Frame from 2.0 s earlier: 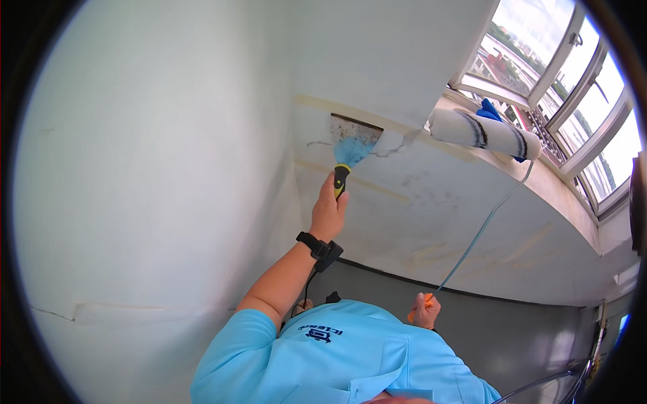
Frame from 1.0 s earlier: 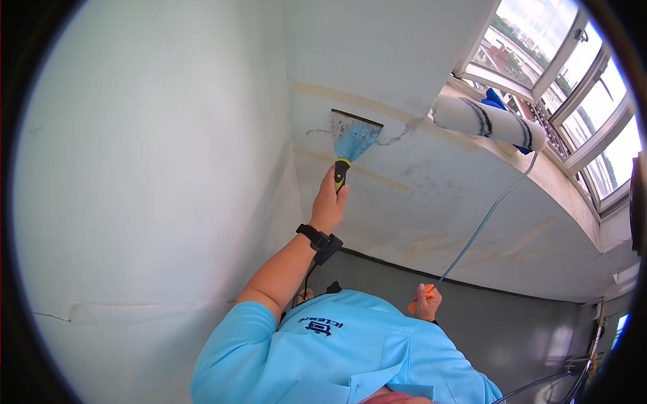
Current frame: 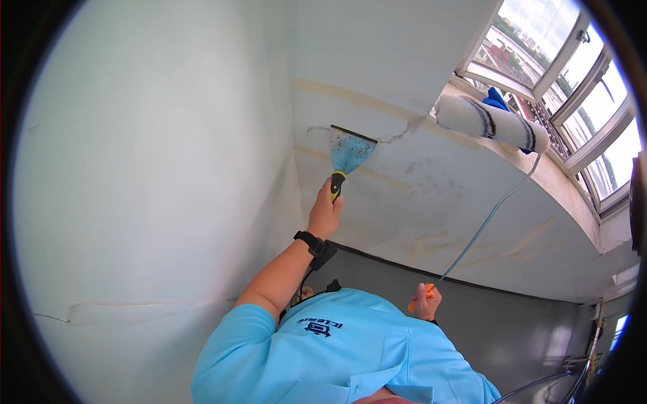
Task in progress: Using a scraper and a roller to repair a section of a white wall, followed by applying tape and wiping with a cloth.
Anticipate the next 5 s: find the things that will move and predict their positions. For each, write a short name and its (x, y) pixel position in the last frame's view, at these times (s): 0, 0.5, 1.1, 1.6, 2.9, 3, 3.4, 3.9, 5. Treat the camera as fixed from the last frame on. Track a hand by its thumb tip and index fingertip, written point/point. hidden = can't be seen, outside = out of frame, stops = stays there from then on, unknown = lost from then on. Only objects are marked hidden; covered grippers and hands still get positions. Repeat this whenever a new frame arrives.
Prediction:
metal scraper with black and yellow handle: (347, 158) (348, 158) (345, 165) (344, 167) (343, 177) (350, 175) (369, 168) (365, 161) (353, 172)
striped paint roller with orange handle: (493, 124) (495, 123) (489, 141) (480, 128) (498, 137) (520, 146) (555, 174) (551, 250) hidden
left hand: (340, 198)/(331, 177) (341, 199)/(331, 178) (339, 202)/(331, 182) (336, 204)/(329, 186) (338, 214)/(330, 196) (342, 214)/(334, 195) (359, 212)/(352, 191) (356, 211)/(348, 188) (346, 215)/(338, 195)
right hand: (421, 283)/(419, 292) (428, 284)/(424, 293) (425, 286)/(424, 293) (426, 287)/(425, 297) (429, 287)/(427, 296) (432, 289)/(428, 294) (433, 298)/(430, 300) (416, 306)/(414, 310) unknown

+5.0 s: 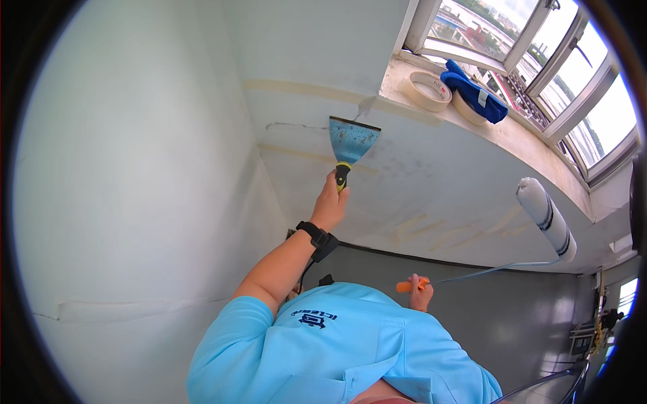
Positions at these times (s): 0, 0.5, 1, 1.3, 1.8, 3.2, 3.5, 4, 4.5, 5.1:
metal scraper with black and yellow handle: (349, 148) (347, 153) (353, 142) (350, 148) (347, 161) (362, 172) (383, 155) (375, 163) (365, 176) (358, 185)
striped paint roller with orange handle: hidden (549, 226) (549, 233) (549, 233) (547, 227) (523, 215) (527, 228) (529, 223) (530, 218) (526, 215)
left hand: (347, 190)/(337, 172) (346, 192)/(335, 176) (350, 189)/(341, 171) (346, 191)/(338, 173) (341, 201)/(332, 184) (355, 210)/(347, 194) (376, 200)/(368, 182) (368, 208)/(359, 189) (358, 217)/(350, 201) (349, 223)/(342, 207)

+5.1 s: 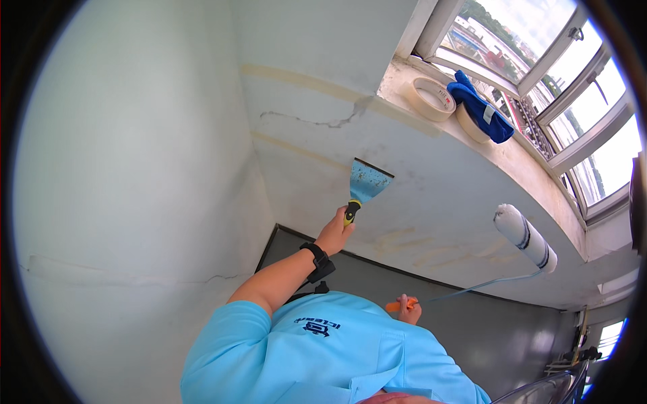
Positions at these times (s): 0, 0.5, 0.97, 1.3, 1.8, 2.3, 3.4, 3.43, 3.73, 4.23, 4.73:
metal scraper with black and yellow handle: (364, 188) (360, 187) (360, 185) (360, 183) (340, 187) (281, 195) (280, 196) (280, 196) (281, 197) (283, 196) (289, 194)
striped paint roller with orange handle: (526, 237) (525, 235) (525, 230) (525, 226) (516, 209) (471, 188) (443, 173) (443, 172) (435, 177) (439, 174) (458, 178)
left hand: (352, 224)/(347, 207) (349, 223)/(345, 209) (349, 221)/(344, 207) (348, 219)/(344, 205) (326, 223)/(322, 208) (283, 235)/(275, 219) (280, 234)/(274, 219) (280, 234)/(274, 220) (281, 234)/(276, 220) (282, 234)/(276, 220) (287, 232)/(281, 217)
right hand: (404, 295)/(403, 299) (405, 291)/(403, 296) (405, 288)/(404, 292) (406, 284)/(405, 288) (401, 272)/(400, 276) (387, 257)/(389, 261) (379, 254)/(381, 260) (379, 254)/(381, 260) (379, 255)/(381, 260) (381, 256)/(382, 262) (387, 254)/(389, 258)

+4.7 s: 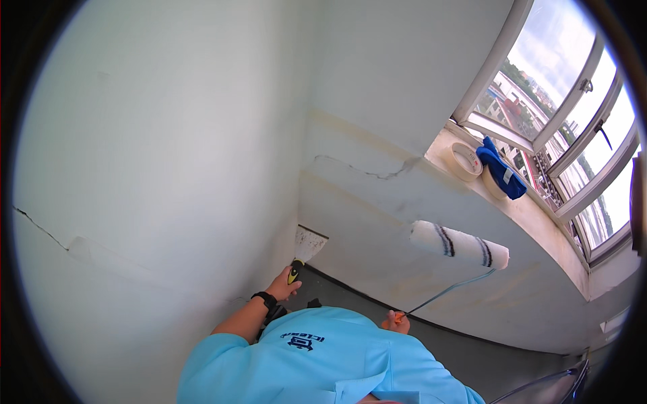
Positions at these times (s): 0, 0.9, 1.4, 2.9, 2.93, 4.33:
metal scraper with black and yellow handle: (305, 249) (320, 222) (326, 163) (332, 165) (332, 166) (302, 242)
striped paint roller with orange handle: (460, 245) (468, 240) (487, 236) (538, 231) (536, 229) (413, 186)
left hand: (300, 284)/(294, 269) (312, 259)/(307, 242) (327, 210)/(318, 193) (329, 208)/(320, 189) (329, 208)/(320, 189) (313, 277)/(309, 269)
right hand: (390, 312)/(391, 316) (397, 312)/(398, 316) (405, 312)/(403, 317) (424, 308)/(419, 313) (424, 308)/(419, 313) (376, 312)/(377, 316)

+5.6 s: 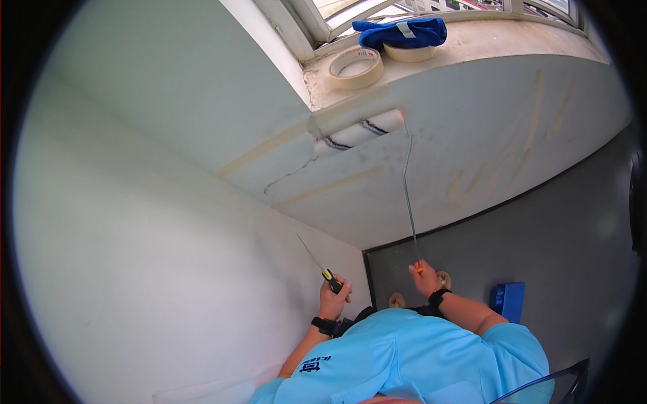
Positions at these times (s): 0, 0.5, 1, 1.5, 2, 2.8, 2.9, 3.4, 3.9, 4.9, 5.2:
metal scraper with black and yellow handle: (319, 264) (323, 265) (326, 265) (329, 265) (333, 264) (328, 263) (328, 263) (362, 269) (378, 276) (382, 264) (377, 256)
striped paint roller with orange handle: (359, 132) (371, 144) (379, 150) (383, 155) (389, 161) (346, 121) (346, 119) (353, 133) (350, 135) (326, 133) (324, 125)
right hand: (410, 266)/(415, 268) (416, 272)/(421, 276) (418, 278)/(423, 282) (420, 282)/(429, 285) (424, 287)/(432, 288) (393, 267)/(403, 267) (390, 266)/(401, 266) (385, 287)/(393, 282) (386, 297)/(387, 291) (382, 288)/(378, 282) (375, 282)/(374, 278)

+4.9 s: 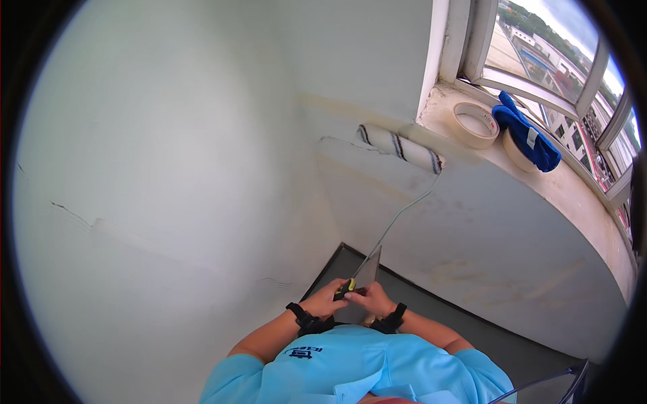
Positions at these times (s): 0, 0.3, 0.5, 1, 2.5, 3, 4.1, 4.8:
metal scraper with black and yellow handle: (361, 278) (363, 270) (397, 261) (381, 265) (374, 247) (375, 247) (364, 230) (361, 219)
striped paint roller with orange handle: (400, 147) (405, 141) (411, 137) (414, 134) (413, 149) (415, 156) (404, 116) (397, 104)
left hand: (347, 303)/(350, 284) (343, 303)/(348, 279) (340, 298)/(351, 285) (340, 300)/(349, 289) (332, 308)/(332, 297) (337, 303)/(337, 294) (331, 277)/(331, 270) (328, 271)/(329, 265)
right hand: (347, 296)/(347, 289) (345, 288)/(347, 283) (376, 279)/(375, 272) (367, 266)/(372, 264) (368, 260)/(370, 257) (371, 259)/(373, 254) (356, 237)/(356, 233) (350, 228)/(349, 222)

